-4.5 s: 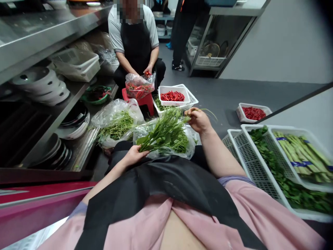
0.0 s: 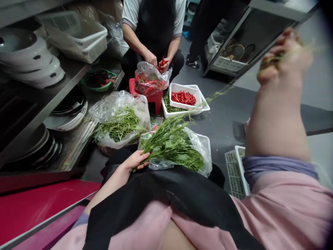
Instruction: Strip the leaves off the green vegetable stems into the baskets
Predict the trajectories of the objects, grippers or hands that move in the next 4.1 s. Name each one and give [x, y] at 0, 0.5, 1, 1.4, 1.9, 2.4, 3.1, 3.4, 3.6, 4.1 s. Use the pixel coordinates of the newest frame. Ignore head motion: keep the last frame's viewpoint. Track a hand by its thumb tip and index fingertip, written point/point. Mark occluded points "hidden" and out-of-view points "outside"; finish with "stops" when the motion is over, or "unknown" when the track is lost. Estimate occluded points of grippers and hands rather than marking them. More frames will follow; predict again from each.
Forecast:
bunch of leafy green vegetable stems: [164, 140] [150, 136] [149, 133] [151, 132] [154, 134] [150, 131] [152, 132] [148, 131] [156, 136] [171, 145]
left hand: [151, 154]/[153, 155] [144, 152]/[147, 153] [143, 149]/[146, 149] [144, 150]/[147, 149] [145, 152]/[148, 152] [144, 151]/[148, 149] [142, 150]/[147, 148] [139, 149]/[147, 148] [143, 152]/[150, 152] [154, 160]/[151, 163]

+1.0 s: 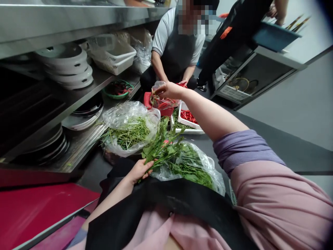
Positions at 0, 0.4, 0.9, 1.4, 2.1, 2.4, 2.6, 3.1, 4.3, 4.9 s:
bunch of leafy green vegetable stems: [160, 146] [163, 145] [167, 148] [165, 145] [165, 145] [162, 144] [170, 150] [186, 162] [188, 173] [194, 181]
left hand: [153, 161]/[155, 161] [154, 163]/[155, 162] [157, 165]/[157, 165] [156, 164]/[157, 162] [154, 163]/[156, 161] [152, 161]/[156, 161] [155, 164]/[160, 166] [167, 175]/[161, 178] [163, 181]/[166, 170] [168, 184]/[166, 181]

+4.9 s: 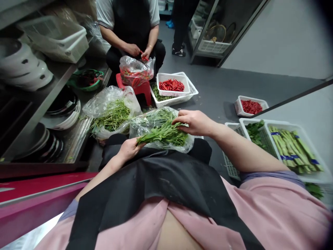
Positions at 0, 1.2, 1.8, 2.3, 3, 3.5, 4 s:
bunch of leafy green vegetable stems: [161, 133] [159, 130] [158, 127] [157, 129] [155, 128] stops
left hand: [144, 143]/[145, 143] [141, 141]/[136, 149] [135, 142]/[137, 140] [134, 142]/[137, 136] [134, 142]/[136, 135] [133, 140]/[134, 137] [131, 141]/[134, 137]
right hand: [178, 128]/[173, 127] [204, 79]/[200, 84] [202, 106]/[199, 106] [180, 135]/[176, 134] [178, 133]/[174, 134] [181, 138]/[177, 137] [186, 114]/[185, 117]

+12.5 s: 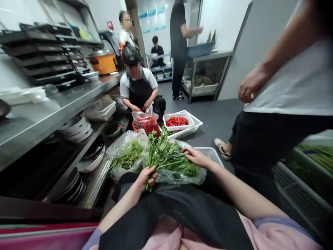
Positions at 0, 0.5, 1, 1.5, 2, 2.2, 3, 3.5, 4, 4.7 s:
bunch of leafy green vegetable stems: [159, 151] [154, 147] [160, 149] [161, 151] [164, 153] [164, 152] [167, 151] [163, 147] [158, 128] [127, 132]
left hand: [155, 165]/[153, 172] [157, 165]/[161, 166] [162, 168]/[158, 169] [162, 166]/[160, 167] [165, 165]/[161, 166] [163, 167]/[158, 166] [166, 166]/[160, 165] [165, 161]/[160, 163] [161, 153]/[155, 155] [133, 142]/[133, 144]
right hand: [185, 154]/[181, 153] [191, 165]/[191, 163] [195, 155]/[192, 157] [181, 164]/[180, 164] [187, 165]/[188, 167] [189, 166]/[188, 169] [174, 171]/[177, 173] [179, 170]/[181, 171] [170, 153]/[175, 155] [186, 150]/[185, 151]

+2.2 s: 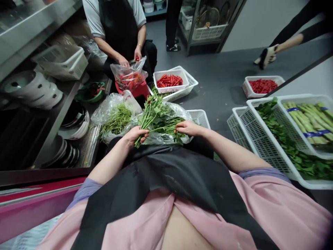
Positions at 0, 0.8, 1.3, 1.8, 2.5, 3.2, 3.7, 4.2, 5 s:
bunch of leafy green vegetable stems: [151, 117] [154, 115] [149, 111] [141, 87] [104, 95] [158, 112] [153, 116] stops
left hand: [150, 132]/[146, 132] [153, 131]/[148, 131] [152, 126]/[147, 128] [147, 118]/[141, 121] [114, 107]/[116, 110] [154, 125]/[158, 129] [152, 129]/[150, 129] [149, 132]/[147, 129] [155, 132]/[150, 129]
right hand: [177, 130]/[176, 132] [162, 135]/[165, 137] [167, 133]/[168, 134] [158, 117]/[163, 119] [175, 114]/[175, 115] [169, 114]/[168, 113] [176, 123]/[177, 124] [179, 122]/[179, 123] [164, 133]/[165, 136]

